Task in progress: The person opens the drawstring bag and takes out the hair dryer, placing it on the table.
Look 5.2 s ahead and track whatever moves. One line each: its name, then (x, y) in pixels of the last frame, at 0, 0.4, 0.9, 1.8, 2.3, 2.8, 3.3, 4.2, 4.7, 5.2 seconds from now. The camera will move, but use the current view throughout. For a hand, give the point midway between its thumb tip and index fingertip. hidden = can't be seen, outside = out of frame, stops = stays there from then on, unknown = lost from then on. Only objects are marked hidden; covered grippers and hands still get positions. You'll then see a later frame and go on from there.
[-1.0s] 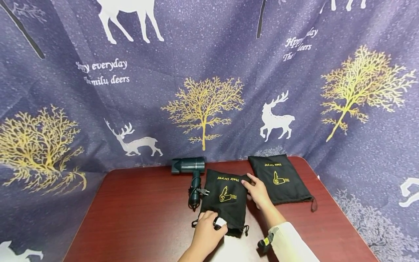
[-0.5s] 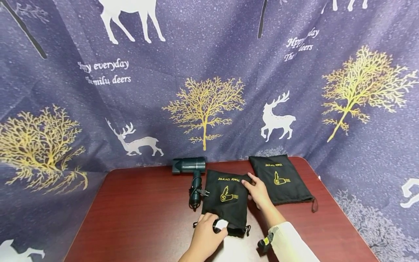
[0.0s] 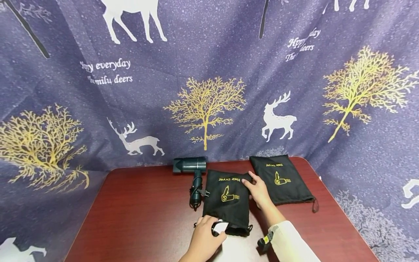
left hand: (221, 229) (219, 233) (218, 240) (223, 234) stops
right hand: (245, 175) (246, 175) (246, 176) (251, 177) (242, 184) (243, 184) (244, 183) (247, 177) (251, 175) (255, 171)

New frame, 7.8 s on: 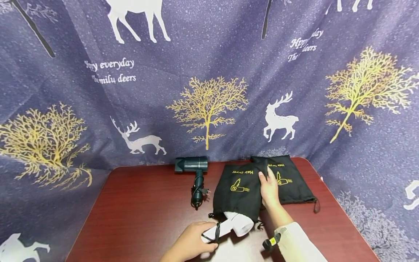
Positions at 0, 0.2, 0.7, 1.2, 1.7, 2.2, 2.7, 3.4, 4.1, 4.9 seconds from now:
white hair dryer: (232, 224) (232, 225) (233, 226) (235, 227) (237, 228) (237, 229) (234, 225) (228, 215) (221, 207) (212, 198)
black drawstring bag: (238, 191) (239, 192) (240, 192) (241, 191) (242, 192) (243, 192) (244, 191) (247, 194) stops
left hand: (218, 239) (218, 241) (217, 244) (218, 249) (219, 252) (219, 253) (217, 252) (213, 243) (209, 235) (203, 224)
right hand: (262, 168) (263, 168) (264, 169) (265, 169) (267, 170) (268, 171) (271, 171) (271, 171) (269, 175) (267, 175)

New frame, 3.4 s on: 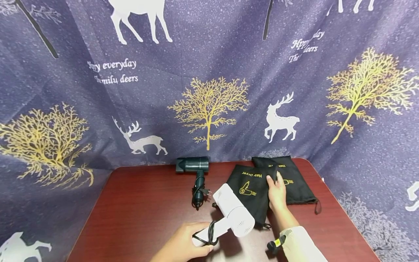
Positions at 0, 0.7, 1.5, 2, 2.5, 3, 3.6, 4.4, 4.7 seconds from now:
white hair dryer: (229, 215) (222, 208) (213, 198) (207, 195) (197, 191) (185, 186) (176, 184) (167, 184) (164, 185)
left hand: (214, 243) (210, 236) (204, 224) (201, 221) (193, 216) (182, 209) (174, 205) (167, 204) (164, 203)
right hand: (272, 172) (270, 176) (268, 176) (267, 180) stops

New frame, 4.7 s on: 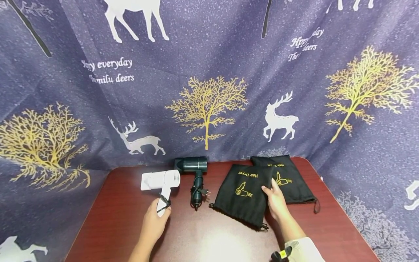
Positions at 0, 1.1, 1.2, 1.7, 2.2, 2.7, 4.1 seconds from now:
white hair dryer: (162, 186) (157, 186) (157, 186) (156, 184) (156, 182) (156, 180) (158, 174)
black drawstring bag: (243, 194) (247, 193) (248, 192) (250, 191) (252, 189) (253, 188) (258, 185)
left hand: (163, 204) (158, 203) (158, 203) (157, 201) (157, 199) (157, 196) (161, 190)
right hand: (262, 180) (266, 176) (266, 176) (268, 173) (270, 172) (271, 170) (273, 166)

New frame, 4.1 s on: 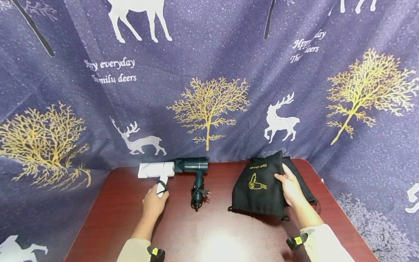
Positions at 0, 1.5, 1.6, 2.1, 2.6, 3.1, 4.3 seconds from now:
black drawstring bag: (259, 186) (272, 183) (272, 183) (275, 181) (277, 179) (280, 176) (281, 175)
right hand: (274, 168) (284, 161) (285, 161) (285, 159) (287, 156) (290, 153) (292, 152)

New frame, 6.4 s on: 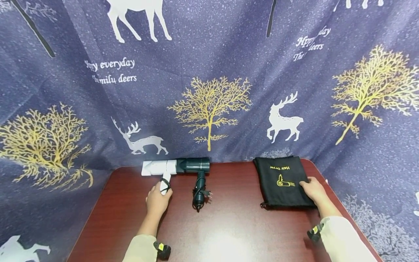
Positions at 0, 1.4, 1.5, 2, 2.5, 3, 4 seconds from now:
right hand: (306, 180) (303, 172) (303, 171) (306, 174) (301, 183) (287, 184) (286, 189)

